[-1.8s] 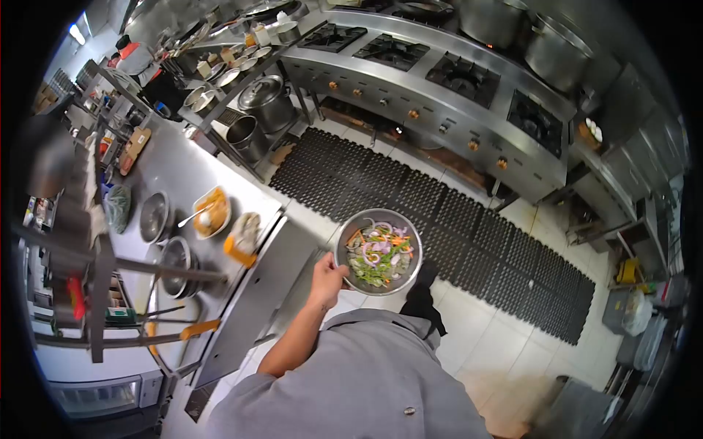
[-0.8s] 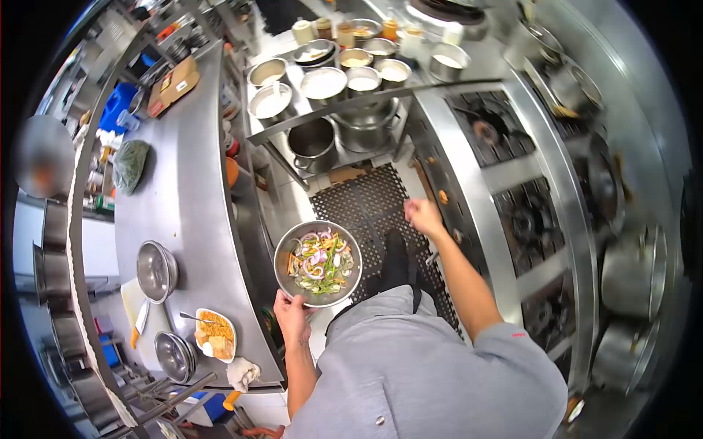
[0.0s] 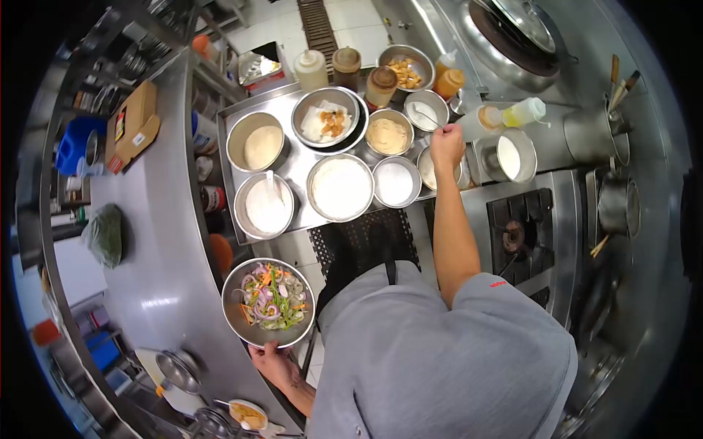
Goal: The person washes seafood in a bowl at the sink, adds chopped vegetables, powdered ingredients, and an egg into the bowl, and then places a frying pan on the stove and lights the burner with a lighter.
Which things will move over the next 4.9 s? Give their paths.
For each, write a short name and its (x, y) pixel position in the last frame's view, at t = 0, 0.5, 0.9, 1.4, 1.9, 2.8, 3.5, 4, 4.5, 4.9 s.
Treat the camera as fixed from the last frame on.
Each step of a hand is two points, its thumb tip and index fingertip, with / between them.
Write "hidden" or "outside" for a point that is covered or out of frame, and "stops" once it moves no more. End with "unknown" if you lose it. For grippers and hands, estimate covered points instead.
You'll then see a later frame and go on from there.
steel bowl of seafood and vegetables: (268, 303) (256, 240) (295, 224) (334, 196) (383, 168) (331, 220) (333, 209) (344, 193) (307, 236) (231, 292)
long metal seasoning spoon: (428, 116) (435, 116) (440, 115) (434, 130) (459, 129) (402, 134) (397, 139) (415, 137) (382, 133) (383, 139)
left hand: (273, 341)/(260, 332) (248, 285)/(237, 270) (278, 263)/(268, 249) (308, 234)/(303, 222) (353, 197)/(351, 185) (310, 260)/(303, 245) (314, 250)/(307, 235) (323, 232)/(318, 218) (300, 279)/(292, 269) (237, 328)/(230, 322)
right hand: (441, 129)/(446, 129) (455, 127)/(451, 132) (447, 129)/(446, 123) (452, 138)/(446, 136) (495, 148)/(488, 142) (424, 148)/(420, 135) (426, 141)/(419, 141) (464, 134)/(454, 133) (378, 140)/(373, 129) (273, 186)/(269, 181)

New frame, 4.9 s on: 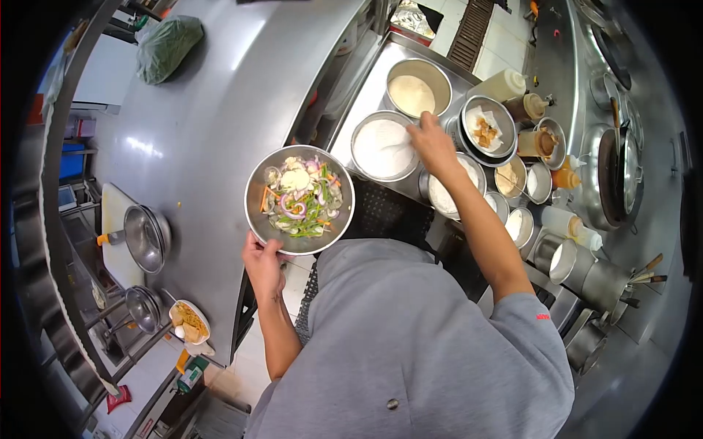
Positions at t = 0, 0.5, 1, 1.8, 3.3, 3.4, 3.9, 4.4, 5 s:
steel bowl of seafood and vegetables: (299, 200) (293, 198) (314, 198) (314, 210) (335, 208) (325, 212) (355, 195) (326, 221) (308, 203)
white plastic scoop: (398, 145) (397, 163) (395, 152) (396, 162) (395, 162) (400, 160) (405, 124) (400, 156) (411, 161)
left hand: (278, 241)/(273, 229) (264, 233)/(262, 221) (285, 231)/(282, 225) (293, 247)/(289, 238) (311, 245)/(304, 248) (305, 249)/(299, 254) (331, 232)/(324, 235) (313, 264)/(307, 257) (292, 245)/(284, 232)
right hand: (417, 138)/(415, 131) (404, 164)/(404, 160) (421, 155)/(416, 159) (411, 161)/(410, 161) (405, 163)/(404, 163) (409, 160)/(407, 159) (426, 127)/(424, 127) (417, 152)/(414, 156) (433, 142)/(439, 135)

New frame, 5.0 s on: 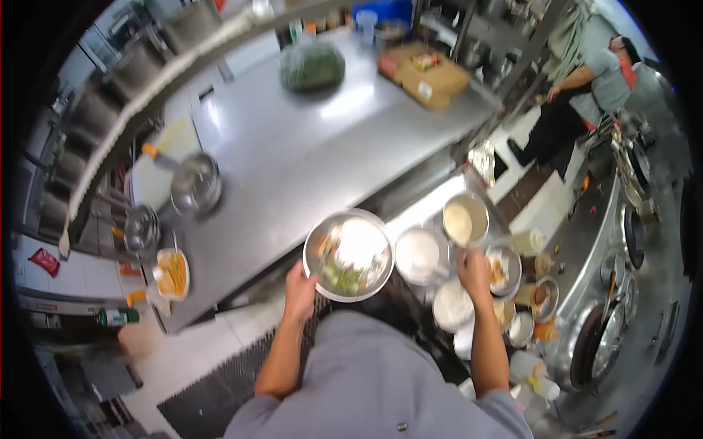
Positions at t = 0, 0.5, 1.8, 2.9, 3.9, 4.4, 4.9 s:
steel bowl of seafood and vegetables: (348, 255) (258, 202) (258, 202) (258, 202) (258, 202) (256, 200) (266, 191)
white egg: hidden hidden (337, 42) (250, 184) hidden hidden hidden
left hand: (320, 275)/(320, 262) (240, 245)/(241, 244) (205, 211)/(206, 209) (230, 193)/(230, 176) (133, 221)/(120, 215) (231, 216)/(233, 213) (234, 226)/(237, 221)
right hand: (458, 261)/(464, 257) outside (308, 12)/(288, 22) (230, 178)/(237, 173) (286, 199)/(300, 186) (272, 218)/(288, 211) (329, 384)/(342, 382)

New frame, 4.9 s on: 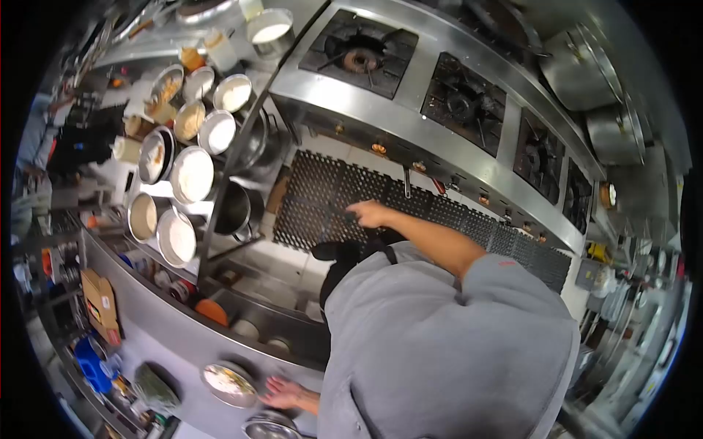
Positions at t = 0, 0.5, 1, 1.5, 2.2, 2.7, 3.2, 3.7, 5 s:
black frying pan with wooden handle: hidden hidden hidden (352, 150) (526, 191) (554, 159) hidden hidden (549, 158)
red utility lighter: hidden hidden hidden hidden hidden hidden hidden outside (567, 237)
left hand: (257, 397)/(263, 392) (401, 273)/(381, 281) (400, 278)/(386, 282) (387, 277)/(376, 278) (412, 253)/(403, 253) (478, 189)/(485, 195) (460, 278)/(441, 272) outside (538, 273)/(530, 268)
right hand: (356, 222)/(347, 210) (412, 204)/(411, 192) (362, 148)/(363, 145) (374, 187)/(376, 190) (530, 258)/(531, 260) (547, 201)/(547, 206) (521, 242)/(522, 237) (459, 214)/(456, 207) (567, 243)/(567, 232)

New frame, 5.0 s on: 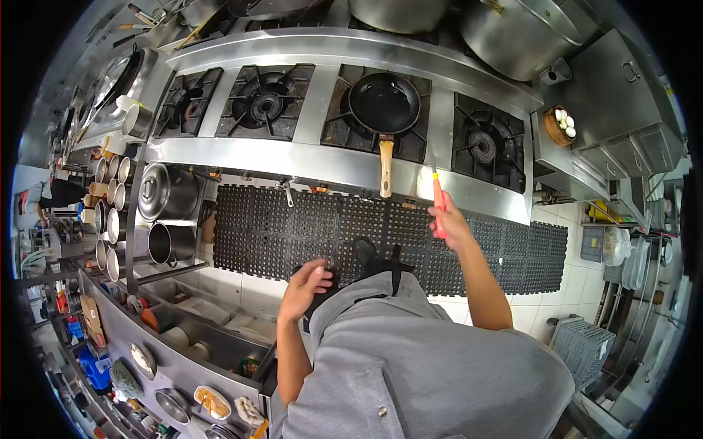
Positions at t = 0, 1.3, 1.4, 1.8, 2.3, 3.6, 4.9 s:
red utility lighter: (438, 203) (324, 392) (264, 405) outside outside hidden hidden
left hand: (320, 269)/(325, 262) (303, 369)/(306, 359) (280, 376)/(273, 361) outside outside (140, 298)/(139, 298) (317, 186)/(327, 187)
right hand: (429, 212)/(433, 196) (357, 308)/(357, 303) (290, 369)/(279, 346) (266, 366)/(255, 348) (270, 324)/(260, 306) (157, 178)/(160, 175) (388, 377)/(398, 373)

